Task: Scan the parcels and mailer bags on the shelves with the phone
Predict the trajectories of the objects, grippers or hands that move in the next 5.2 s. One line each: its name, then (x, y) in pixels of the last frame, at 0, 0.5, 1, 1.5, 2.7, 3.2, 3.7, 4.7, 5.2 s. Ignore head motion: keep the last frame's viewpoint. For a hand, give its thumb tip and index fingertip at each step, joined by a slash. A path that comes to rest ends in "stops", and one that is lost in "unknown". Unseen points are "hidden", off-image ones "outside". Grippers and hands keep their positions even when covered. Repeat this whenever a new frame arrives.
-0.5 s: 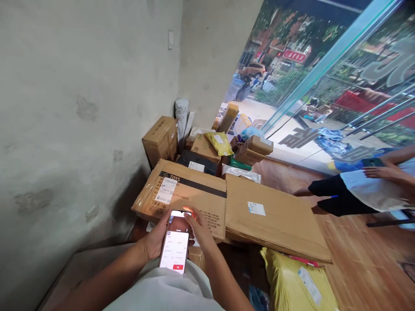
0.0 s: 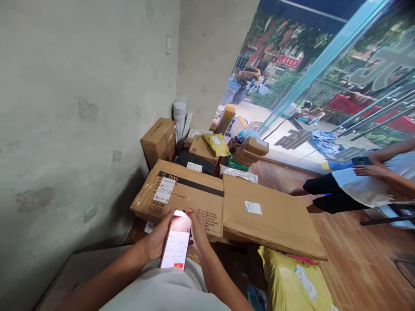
smartphone: (177, 243) (182, 240) (190, 225) (189, 227) (191, 229) (189, 227) (186, 228) (189, 231) (188, 234)
left hand: (177, 208)/(195, 221) (173, 224)/(192, 226) (182, 234)/(191, 211) (180, 243)/(188, 211) (181, 251)/(189, 216) (180, 243)/(188, 214) (178, 238)/(186, 213) (180, 243)/(185, 215) (181, 242)/(183, 217)
right hand: (186, 210)/(183, 212) (194, 209)/(189, 212) (197, 223)/(193, 214) (193, 237)/(193, 215) unknown

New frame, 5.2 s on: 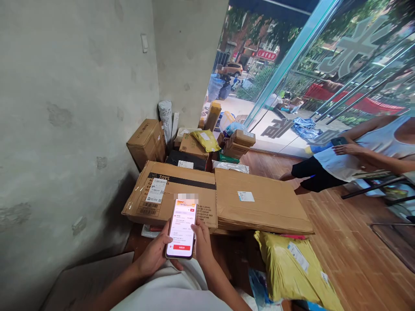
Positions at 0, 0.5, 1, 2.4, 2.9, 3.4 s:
right hand: (191, 225)/(185, 223) (193, 223)/(187, 222) (192, 224)/(186, 222) (200, 215)/(195, 216) (183, 245)/(185, 215) (185, 248)/(185, 216)

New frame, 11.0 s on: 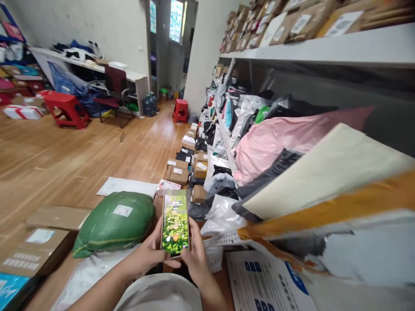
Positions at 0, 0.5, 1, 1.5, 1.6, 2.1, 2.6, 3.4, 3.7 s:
smartphone: (176, 224) (180, 182) (178, 156) (164, 136) (163, 135) (151, 126) (151, 113) (159, 91) (157, 88)
left hand: (170, 257)/(166, 210) (174, 192)/(173, 175) (172, 160)/(174, 152) (159, 139)/(164, 135) (157, 137)/(161, 133) (147, 130)/(147, 127) (149, 117)/(148, 115) (156, 91)/(161, 94) (153, 86)/(161, 89)
right hand: (180, 248)/(184, 215) (182, 177)/(180, 174) (181, 151)/(179, 151) (162, 130)/(166, 132) (159, 130)/(163, 131) (155, 118)/(152, 122) (151, 99)/(152, 103) (163, 86)/(163, 89) (158, 85)/(162, 87)

